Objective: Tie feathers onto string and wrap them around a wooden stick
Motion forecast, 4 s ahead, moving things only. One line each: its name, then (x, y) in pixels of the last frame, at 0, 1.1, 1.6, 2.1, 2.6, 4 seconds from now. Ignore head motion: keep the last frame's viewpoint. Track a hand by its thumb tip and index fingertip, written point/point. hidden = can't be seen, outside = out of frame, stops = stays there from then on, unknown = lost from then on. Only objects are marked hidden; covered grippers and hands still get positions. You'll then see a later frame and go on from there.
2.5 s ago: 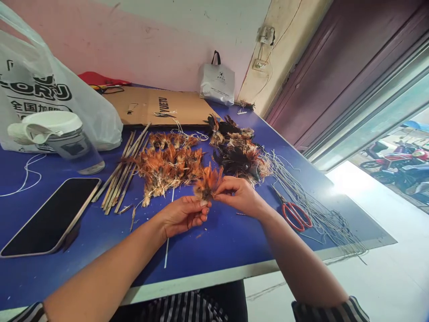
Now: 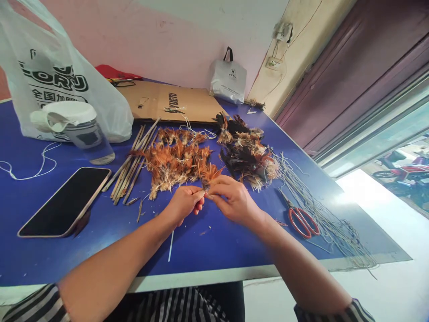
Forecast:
small orange feather bunch: (210, 178) (216, 188) (212, 196) stops
left hand: (208, 194)/(204, 202) (216, 202)/(217, 206) (215, 206)/(208, 201) (213, 203)/(212, 206) (214, 205)/(213, 205) (217, 210)/(216, 214)
right hand: (211, 196)/(209, 202) (213, 197)/(216, 201) (210, 194)/(215, 199) (210, 196)/(213, 202) (213, 190)/(213, 202) (218, 190)/(214, 192)

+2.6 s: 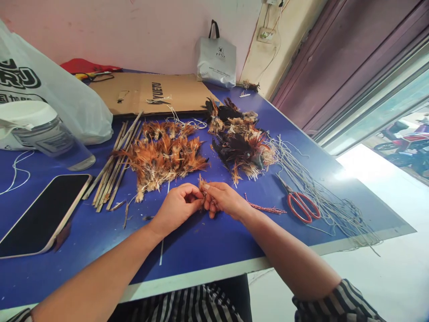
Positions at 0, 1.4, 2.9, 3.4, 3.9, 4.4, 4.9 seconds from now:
left hand: (205, 201)/(204, 200) (208, 206)/(209, 210) (203, 207)/(204, 205) (201, 204)/(205, 207) (201, 201)/(203, 204) stops
right hand: (202, 185)/(203, 198) (205, 185)/(202, 188) (209, 200)/(201, 201) (209, 202)/(203, 205) (207, 203)/(202, 202) (209, 200)/(201, 197) (211, 199)/(207, 197)

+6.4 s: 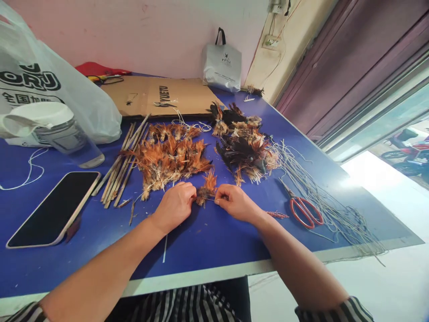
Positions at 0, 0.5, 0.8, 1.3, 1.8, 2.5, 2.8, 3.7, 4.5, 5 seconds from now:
small orange feather bunch: (206, 191) (204, 192) (201, 193) (201, 193) (203, 121) (205, 127) (210, 122) hidden hidden hidden
long black feather bunch: hidden hidden hidden hidden hidden hidden hidden (214, 167) (192, 167) (195, 166)
left hand: (192, 196)/(194, 202) (189, 197)/(195, 195) (192, 196)/(195, 196) (188, 204)/(188, 206) (202, 138)/(197, 140) (198, 127)/(195, 131) (222, 193)/(222, 199) (210, 189)/(213, 189) (202, 185)/(203, 184) (207, 191)/(208, 192)
right hand: (219, 201)/(218, 205) (218, 201)/(216, 198) (229, 188)/(227, 189) (229, 188)/(227, 190) (235, 179)/(231, 182) (240, 176)/(234, 179) (268, 167)/(264, 168) (221, 184)/(222, 189) (204, 191)/(206, 197) (207, 192)/(210, 200)

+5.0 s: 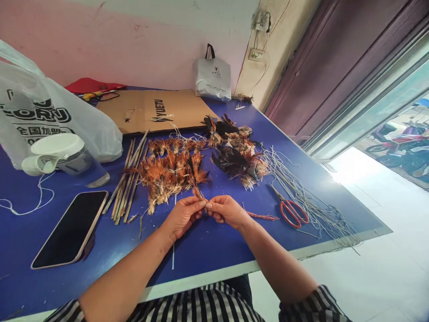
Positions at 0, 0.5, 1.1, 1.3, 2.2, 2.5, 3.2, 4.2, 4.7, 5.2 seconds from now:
long black feather bunch: (195, 182) (197, 180) (201, 176) (202, 176) (202, 174) (207, 174) (215, 170) (216, 169) (218, 170) (210, 165)
left hand: (207, 203)/(208, 204) (206, 202)/(206, 203) (207, 202)/(208, 205) (208, 203)/(209, 205) (209, 202)/(209, 204) (217, 197)/(217, 195) (227, 191)/(228, 191) (225, 196)/(227, 197) (223, 193)/(222, 196) (219, 191)/(220, 190)
right hand: (207, 204)/(210, 211) (206, 209)/(206, 211) (241, 185)/(238, 185) (245, 177)/(245, 178) (235, 179)/(240, 183) (232, 181)/(236, 183) (230, 180)/(236, 187) (220, 183)/(222, 189) (267, 161)/(266, 164) (219, 186)/(219, 187)

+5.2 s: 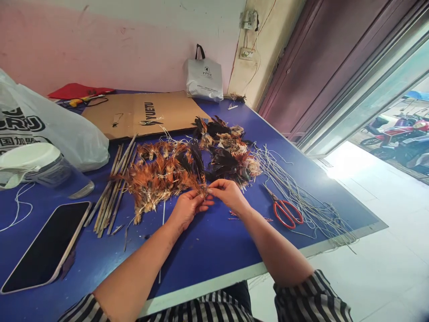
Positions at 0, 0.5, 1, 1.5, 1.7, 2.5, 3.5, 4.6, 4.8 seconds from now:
long black feather bunch: (198, 168) (199, 166) (211, 170) (211, 171) (198, 165) (199, 167) (198, 166) (206, 168) (211, 168)
left hand: (208, 195)/(210, 193) (210, 196)/(210, 197) (215, 201)/(216, 206) (214, 201)/(215, 206) (209, 194)/(210, 196) (211, 195)/(211, 198) (211, 195)/(210, 197) (213, 198)/(214, 203) (213, 200)/(215, 206)
right hand: (207, 191)/(208, 191) (207, 191)/(208, 191) (208, 194)/(208, 197) (207, 196)/(208, 197) (230, 182)/(229, 184) (233, 187)/(232, 188) (232, 184)/(229, 181) (210, 193)/(211, 191) (209, 192)/(215, 197)

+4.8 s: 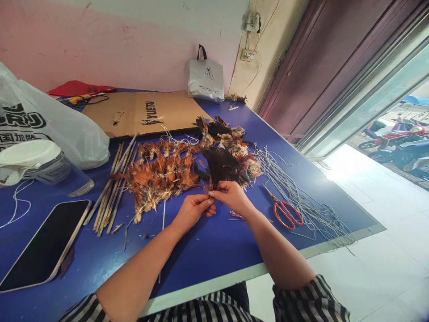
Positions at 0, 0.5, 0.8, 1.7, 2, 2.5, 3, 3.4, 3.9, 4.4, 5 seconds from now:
long black feather bunch: (212, 168) (214, 169) (195, 165) (207, 163) (221, 169) (218, 168) (215, 169) (216, 164) (221, 168) (218, 168) (213, 167)
bundle of red strings: (237, 216) (237, 216) (237, 216) (237, 216) (237, 216) (237, 216) (237, 216) (237, 216) (237, 216) (237, 216) (247, 211)
left hand: (214, 200)/(216, 206) (215, 200)/(217, 203) (207, 192)/(209, 193) (209, 194)/(212, 197) (210, 197)/(214, 201) (209, 196)/(213, 199) (210, 195)/(212, 200) (210, 194)/(211, 197) (214, 199)/(215, 204) (213, 198)/(214, 201) (213, 197)/(215, 200)
right hand: (210, 193)/(216, 197) (209, 194)/(211, 197) (205, 208)/(206, 180) (205, 200)/(207, 188) (209, 190)/(210, 190) (209, 189)/(212, 192) (210, 191)/(212, 193) (247, 204)/(245, 207) (239, 208)/(242, 211) (243, 204)/(247, 208) (247, 192)/(249, 194)

